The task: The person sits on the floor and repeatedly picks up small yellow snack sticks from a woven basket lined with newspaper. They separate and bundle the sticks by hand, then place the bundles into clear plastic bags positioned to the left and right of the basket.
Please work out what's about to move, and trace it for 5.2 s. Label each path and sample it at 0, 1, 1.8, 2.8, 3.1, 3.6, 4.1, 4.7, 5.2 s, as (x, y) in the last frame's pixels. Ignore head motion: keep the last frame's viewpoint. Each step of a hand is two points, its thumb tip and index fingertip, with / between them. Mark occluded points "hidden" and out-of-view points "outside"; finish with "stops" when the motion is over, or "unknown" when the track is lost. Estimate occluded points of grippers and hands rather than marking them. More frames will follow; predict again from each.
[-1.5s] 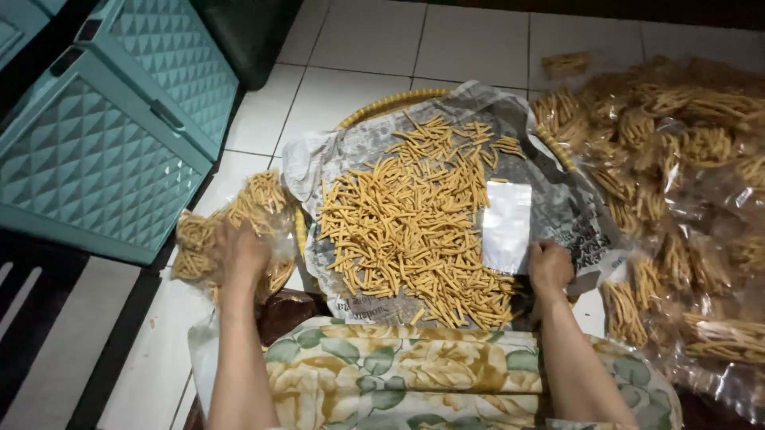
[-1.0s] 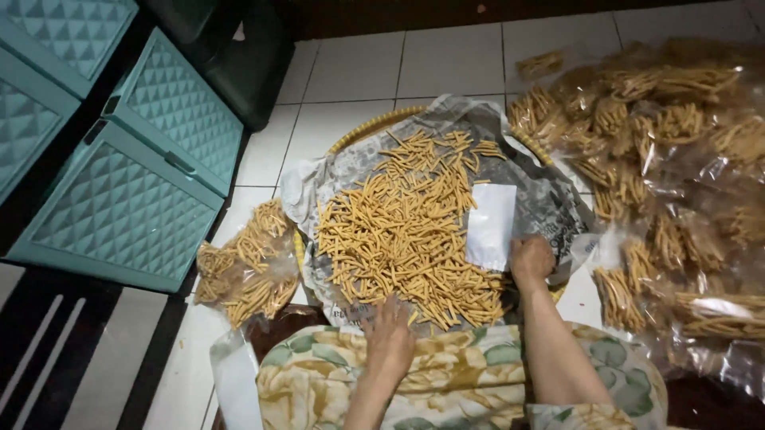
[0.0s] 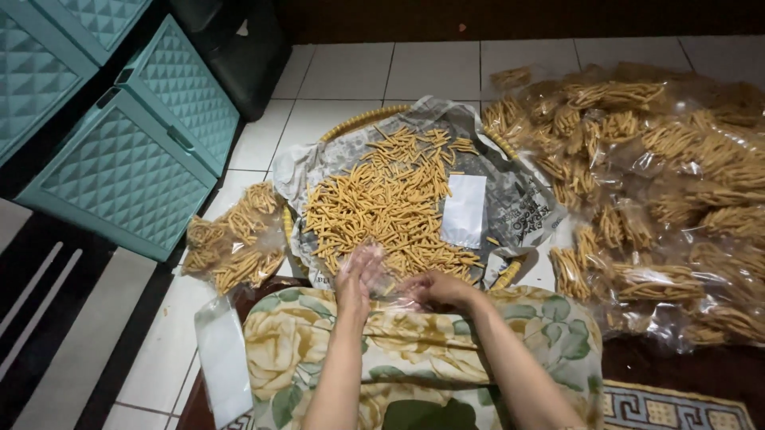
clear plastic bag: (390, 287) (416, 280) (382, 202) (304, 138) (276, 143) (253, 143) (273, 144) (285, 145) (299, 150)
left hand: (360, 258)/(359, 246) (411, 259)/(407, 254) (378, 172)/(376, 165) (287, 152)/(281, 131) (275, 158)/(262, 140) (253, 156)/(237, 137) (272, 157)/(259, 139) (282, 163)/(269, 141) (295, 165)/(287, 143)
right hand: (419, 299)/(403, 290) (404, 261)/(407, 251) (384, 164)/(384, 161) (351, 167)/(362, 152) (341, 180)/(362, 166) (327, 225)/(307, 208) (364, 228)/(365, 190) (308, 207)/(320, 176) (396, 223)/(376, 199)

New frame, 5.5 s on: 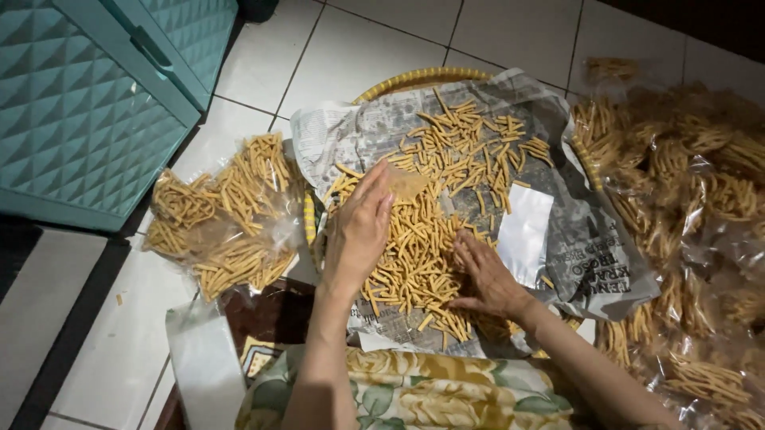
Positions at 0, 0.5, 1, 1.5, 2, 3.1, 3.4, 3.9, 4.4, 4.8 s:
clear plastic bag: (403, 185) (415, 199) (398, 202) (409, 218) (438, 237) (449, 249) (448, 250) (429, 233) (424, 226) (437, 227)
handful of yellow snack sticks: hidden hidden (449, 263) (466, 262) (507, 254) (488, 246) (486, 266) (477, 275) (483, 262) (477, 258)
left hand: (388, 202)/(390, 174) (394, 197)/(399, 191) (379, 200)/(386, 185) (386, 213)/(401, 195) (420, 240)/(429, 228) (445, 262)/(457, 244) (443, 264)/(460, 247) (440, 266)/(461, 246) (443, 260)/(473, 244) (448, 264)/(471, 237)
right hand: (446, 310)/(449, 240) (444, 308)/(435, 247) (439, 277)/(422, 249) (450, 254)/(461, 242) (504, 264)/(493, 237) (483, 277)/(480, 222) (485, 296)/(473, 236) (475, 302)/(459, 251) (478, 280)/(481, 263) (470, 283)/(469, 262)

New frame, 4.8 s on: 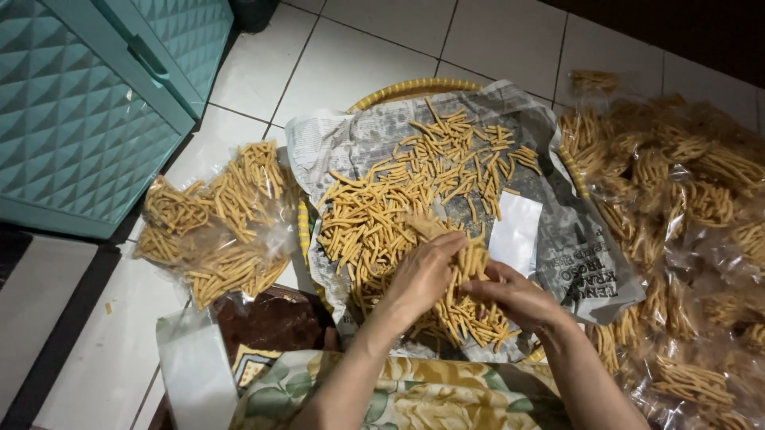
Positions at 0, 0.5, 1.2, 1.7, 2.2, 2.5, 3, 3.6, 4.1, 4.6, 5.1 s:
clear plastic bag: (430, 233) (430, 231) (436, 228) (431, 226) (430, 228) (429, 231) (420, 223) (414, 221) (421, 231) (458, 240) (434, 231)
handful of yellow snack sticks: (470, 263) (467, 262) (466, 266) (464, 255) (459, 262) (456, 268) (457, 262) (459, 250) (463, 245) hidden hidden
left hand: (442, 269)/(464, 243) (450, 248)/(460, 240) (444, 257)/(470, 235) (444, 254)/(462, 235) (426, 272)/(450, 248) (431, 266)/(453, 245) (447, 240)/(452, 244) (439, 239)/(454, 238) (451, 253)/(470, 232) (444, 247)/(459, 217) (420, 243)/(428, 216)
right hand: (463, 288)/(462, 268) (464, 287)/(463, 253) (474, 299)/(470, 264) (463, 281)/(473, 247) (472, 282)/(468, 253) (470, 285)/(460, 256) (467, 274)/(450, 248) (467, 264)/(450, 238) (485, 244)/(462, 229) (518, 241)/(509, 221) (386, 317)/(413, 256)

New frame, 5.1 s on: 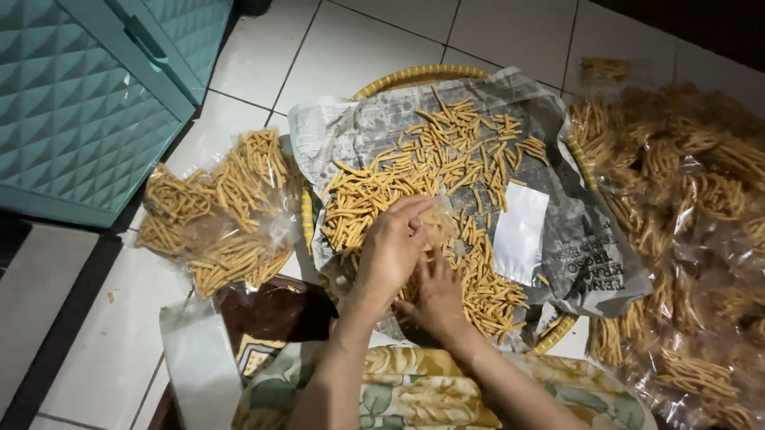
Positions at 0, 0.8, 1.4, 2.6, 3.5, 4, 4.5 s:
clear plastic bag: (439, 225) (434, 224) (443, 230) (424, 235) (425, 232) stops
handful of yellow snack sticks: hidden (425, 282) (478, 290) (485, 278) (488, 267) (492, 261) (482, 248)
left hand: (424, 237)/(433, 208) (423, 231)/(429, 204) (428, 235)/(439, 211) (451, 256)/(474, 236) (457, 249)/(467, 234) (450, 247)/(469, 228) (457, 253)/(475, 233)
right hand: (389, 310)/(417, 248) (427, 292)/(416, 259) (486, 292)/(470, 285) (488, 267)/(469, 273) (487, 249)/(469, 260) (504, 250)/(484, 249) (510, 244)/(482, 233)

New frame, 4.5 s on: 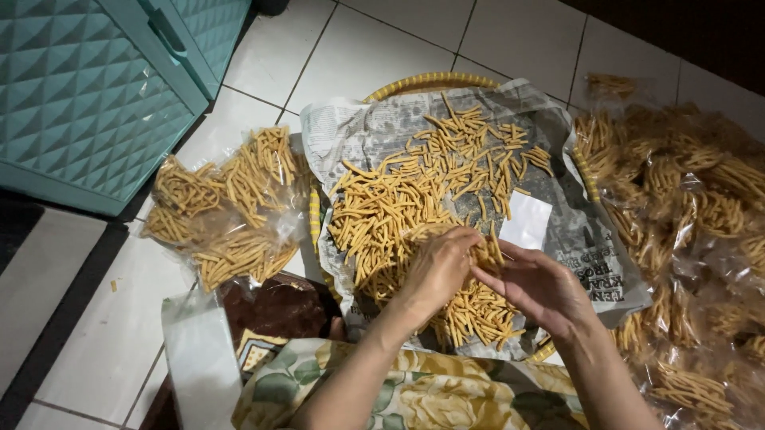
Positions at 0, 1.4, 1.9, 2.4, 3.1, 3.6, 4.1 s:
clear plastic bag: (438, 238) (453, 243) (453, 245) (464, 258) (462, 260) stops
handful of yellow snack sticks: hidden (457, 291) (460, 283) (489, 241) (480, 252) (470, 252) hidden
left hand: (463, 257)/(482, 239) (429, 248)/(444, 222) (437, 250)/(449, 232) (448, 260)/(460, 239) (459, 268)/(471, 245) (454, 263)/(469, 239) (453, 259)/(467, 240)
right hand: (516, 250)/(488, 239) (444, 318)/(441, 278) (468, 306)/(462, 275) (492, 250)/(499, 225) (477, 264)/(478, 242) (486, 278)/(472, 245) (499, 260)/(481, 245)

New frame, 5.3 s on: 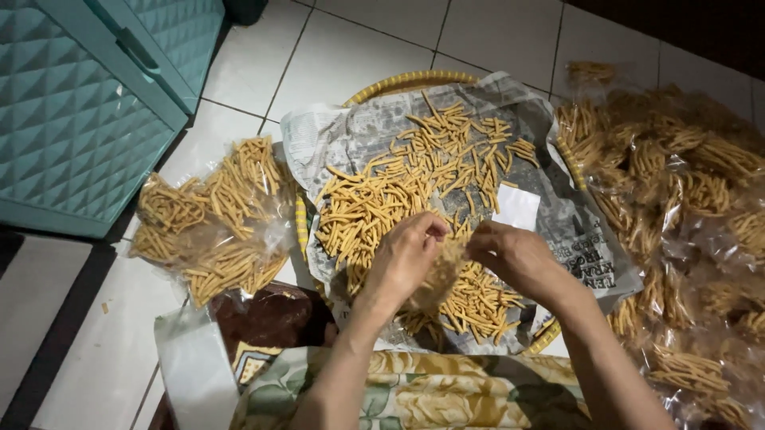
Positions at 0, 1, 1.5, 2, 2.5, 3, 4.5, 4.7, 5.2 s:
clear plastic bag: (438, 275) (248, 205) (234, 204) stops
clear plastic bag: hidden (508, 233) (508, 233) (509, 233) (430, 310) (455, 287) (461, 281) (424, 195) (385, 190)
left hand: (432, 246)/(446, 238) (244, 203)/(253, 202) (366, 235)/(375, 203) (463, 272)/(461, 262) (439, 233)/(443, 223) (466, 269)/(465, 260) (460, 266)/(453, 263) (398, 212)/(406, 199) (370, 203)/(370, 185)
right hand: (471, 260)/(466, 261) (509, 256)/(531, 249) (511, 257)/(527, 250) (534, 244)/(531, 251) (446, 315)/(439, 305) (462, 275)/(465, 263) (480, 269)/(482, 263) (484, 311)/(504, 270) (428, 274)/(434, 249)

